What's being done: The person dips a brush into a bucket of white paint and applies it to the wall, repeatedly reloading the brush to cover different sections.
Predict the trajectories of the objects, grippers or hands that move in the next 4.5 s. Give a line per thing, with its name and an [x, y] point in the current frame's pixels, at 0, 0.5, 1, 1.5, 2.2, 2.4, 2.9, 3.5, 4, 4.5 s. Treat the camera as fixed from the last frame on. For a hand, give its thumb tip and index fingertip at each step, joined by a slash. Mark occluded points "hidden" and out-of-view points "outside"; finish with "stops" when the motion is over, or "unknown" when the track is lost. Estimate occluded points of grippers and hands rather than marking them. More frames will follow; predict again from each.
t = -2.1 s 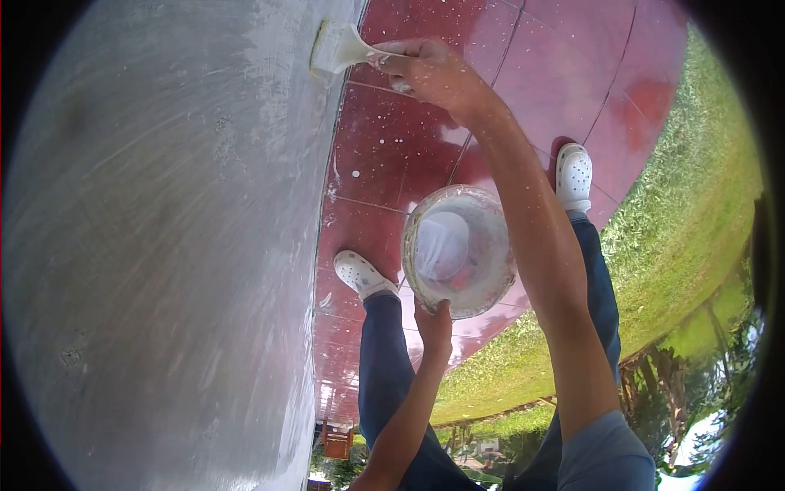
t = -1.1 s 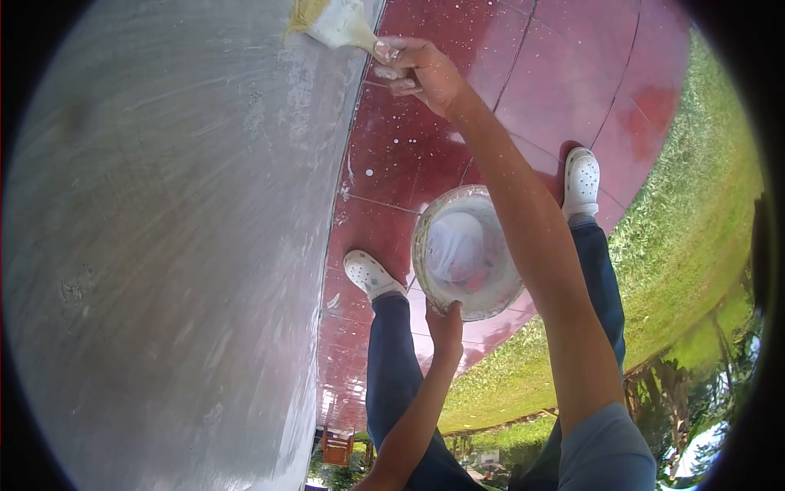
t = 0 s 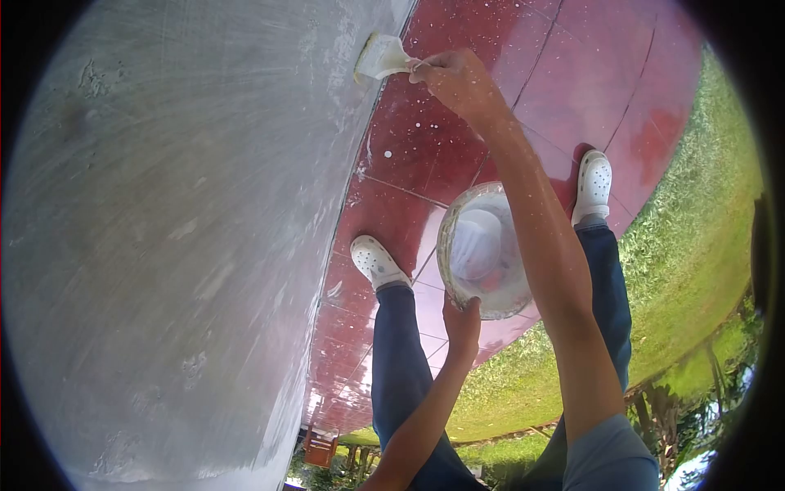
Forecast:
wide white-handled paintbrush: [389, 58] [378, 90] [361, 82] [395, 108] [390, 140] [352, 149] [711, 358] hidden hidden hidden
paint-stained plastic bucket: [488, 250] [479, 266] [483, 262] [482, 263] [481, 267] [489, 265] [532, 330] hidden hidden hidden
left hand: [477, 299]/[462, 280] [469, 305]/[455, 286] [470, 308]/[454, 286] [470, 306]/[454, 285] [468, 311]/[452, 292] [469, 307]/[452, 286] [491, 381]/[470, 345] unknown
right hand: [417, 72]/[421, 74] [393, 103]/[380, 117] [424, 115]/[411, 122] [414, 118]/[414, 127] [398, 151]/[403, 162] [376, 171]/[391, 183] [718, 383]/[702, 379] unknown

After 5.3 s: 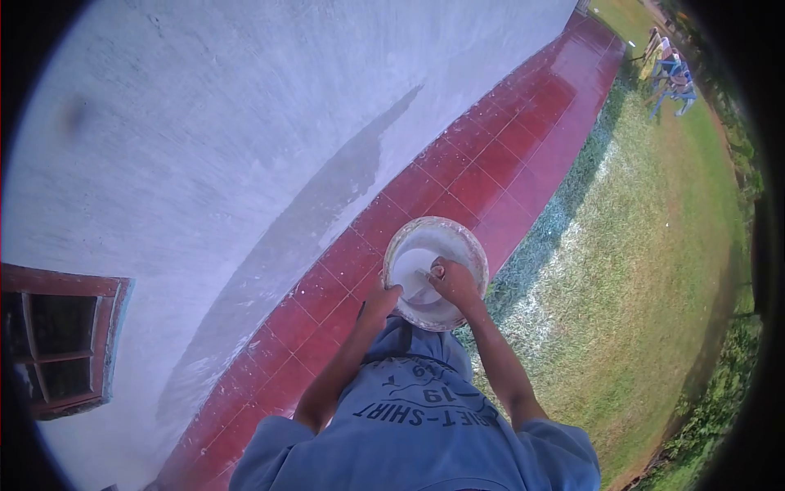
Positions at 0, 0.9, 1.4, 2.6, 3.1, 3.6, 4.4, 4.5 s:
wide white-handled paintbrush: [432, 273] [490, 131] [460, 99] [445, 75] [436, 82] [430, 88] [453, 67] [415, 100]
paint-stained plastic bucket: [434, 273] [468, 140] [473, 92] [408, 186] [409, 192] stops
left hand: [399, 289]/[394, 275] [444, 151]/[433, 145] [464, 110]/[449, 105] [414, 187]/[394, 193] [417, 191]/[400, 199] stops
right hand: [431, 276]/[437, 269] [497, 127]/[495, 130] [456, 100]/[453, 97] [444, 83]/[445, 78] [447, 93]/[444, 87] [430, 97]/[431, 92] [451, 77]/[451, 72] [425, 108]/[422, 106]

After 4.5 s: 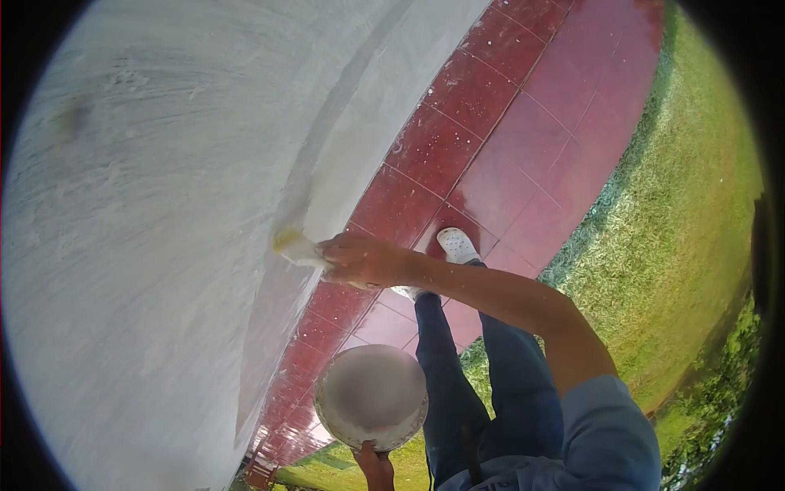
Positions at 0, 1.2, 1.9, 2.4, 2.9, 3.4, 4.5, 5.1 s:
wide white-handled paintbrush: [308, 253] [323, 195] [269, 344] [383, 255] [339, 292] [353, 242] [378, 427] [350, 487]
paint-stained plastic bucket: [370, 398] [378, 403] [381, 409] [354, 414] [341, 409] [353, 408] [356, 406] [328, 487]
left hand: [374, 441]/[357, 428] [380, 444]/[364, 433] [385, 445]/[373, 435] [357, 446]/[348, 436] [343, 441]/[333, 432] [353, 440]/[344, 431] [352, 442]/[338, 424] outside/[320, 478]
right hand: [338, 278]/[329, 273] [359, 217]/[344, 214] [292, 362]/[284, 363] [404, 257]/[395, 251] [354, 316]/[346, 304] [358, 246]/[360, 246] [385, 429]/[388, 418] outside

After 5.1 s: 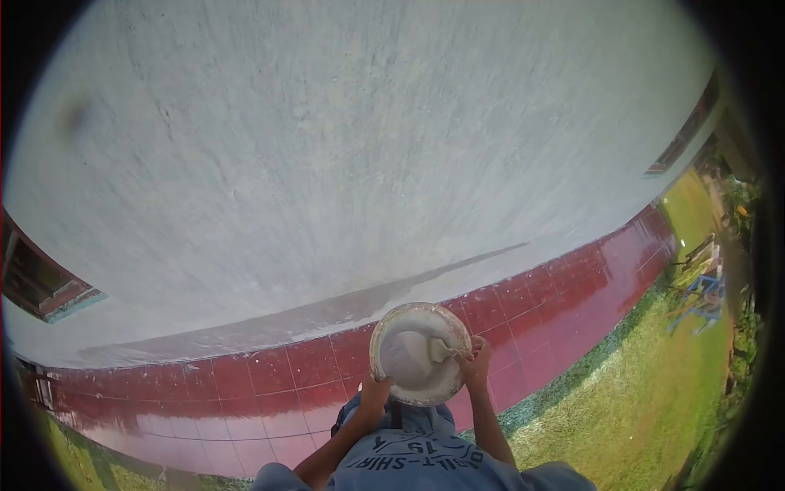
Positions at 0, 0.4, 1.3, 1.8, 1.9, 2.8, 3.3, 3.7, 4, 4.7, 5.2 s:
wide white-handled paintbrush: [444, 351] [438, 348] [469, 369] [514, 369] [526, 374] [537, 359] [537, 360] [535, 370] [521, 362] [511, 362] [506, 359]
paint-stained plastic bucket: [421, 354] [414, 350] [450, 366] [494, 373] [505, 375] [515, 369] [520, 373] [521, 377] [522, 378] [521, 383] [523, 386]
left hand: [391, 380]/[386, 366] [385, 375]/[377, 360] outside [330, 461]/[332, 457] [364, 458]/[354, 453] [454, 439]/[434, 428] [506, 409]/[492, 394] [507, 412]/[494, 394] [509, 414]/[496, 396] stops
right hand: [457, 352]/[473, 339] [450, 350]/[452, 340] [481, 368]/[484, 359] [522, 372]/[524, 364] [533, 375]/[535, 365] [548, 364]/[549, 351] [551, 364]/[551, 352] [562, 364]/[571, 349] [518, 385]/[521, 376] [515, 375]/[509, 372] [511, 369]/[508, 368]

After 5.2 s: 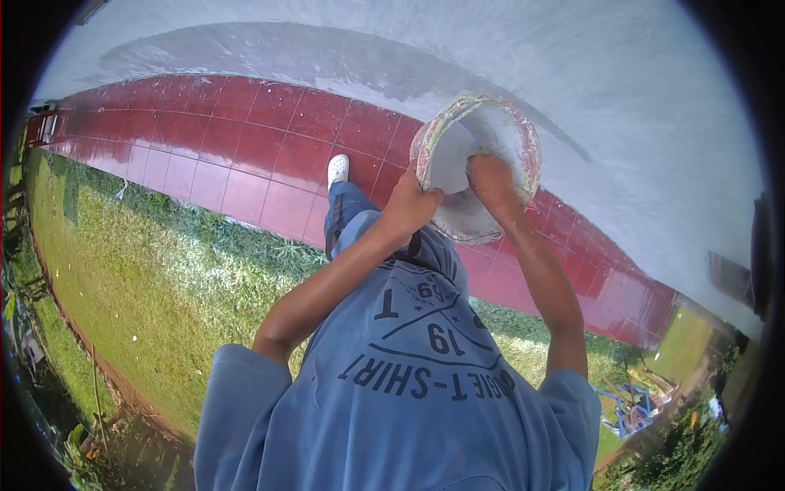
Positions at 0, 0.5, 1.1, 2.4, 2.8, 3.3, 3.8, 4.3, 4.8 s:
wide white-handled paintbrush: [481, 156] [479, 170] [474, 165] [511, 177] [505, 185] [516, 185] [503, 191] [480, 193] [441, 171]
paint-stained plastic bucket: [476, 168] [478, 172] [476, 172] [483, 164] [479, 170] [487, 168] [476, 175] [461, 186] [438, 182]
left hand: [439, 191]/[436, 157] [442, 198]/[441, 164] [441, 198]/[436, 163] [445, 188]/[445, 168] [437, 197]/[437, 175] [446, 194]/[443, 170] [434, 199]/[435, 170] [424, 214]/[427, 184] [399, 203]/[401, 175]
right hand: [477, 173]/[476, 169] [474, 187]/[474, 170] [477, 178]/[471, 173] [499, 302]/[500, 305] [461, 292]/[463, 287] [483, 269]/[487, 268] [499, 254]/[493, 254] [485, 214]/[498, 205] [437, 170]/[441, 167]

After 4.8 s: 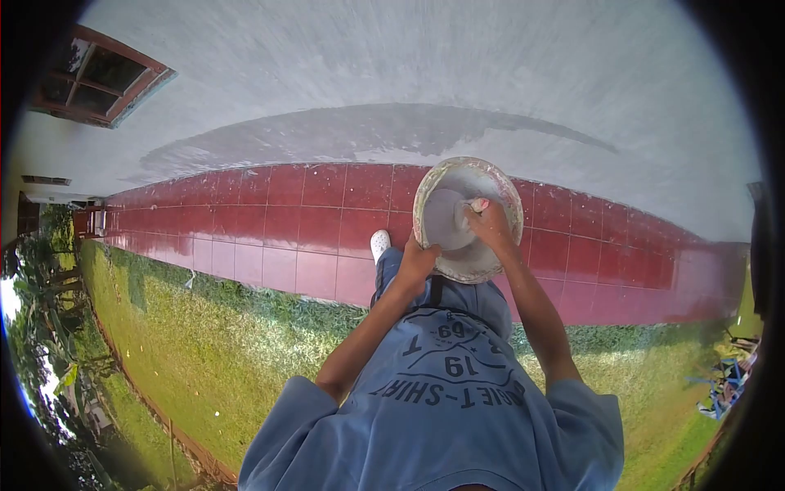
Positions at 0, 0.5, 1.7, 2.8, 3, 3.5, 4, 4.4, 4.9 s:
wide white-handled paintbrush: [470, 210] [386, 190] [410, 195] [388, 188] [377, 182] [352, 168] [347, 168] [343, 168] hidden
paint-stained plastic bucket: [467, 220] [384, 201] [391, 164] [341, 218] [341, 223] [343, 232] [339, 232] [344, 238] hidden
left hand: [438, 248]/[435, 223] [355, 221]/[362, 206] [356, 169]/[365, 158] [327, 213]/[327, 210] [325, 216]/[327, 213] [325, 220]/[326, 219] [325, 223]/[326, 221] [324, 226]/[325, 226] unknown
right hand: [465, 210]/[469, 206] [387, 184]/[388, 180] [417, 200]/[420, 202] [389, 195]/[385, 195] [413, 181]/[413, 181] [349, 175]/[349, 174] [424, 179]/[426, 179] [348, 173]/[348, 171] unknown

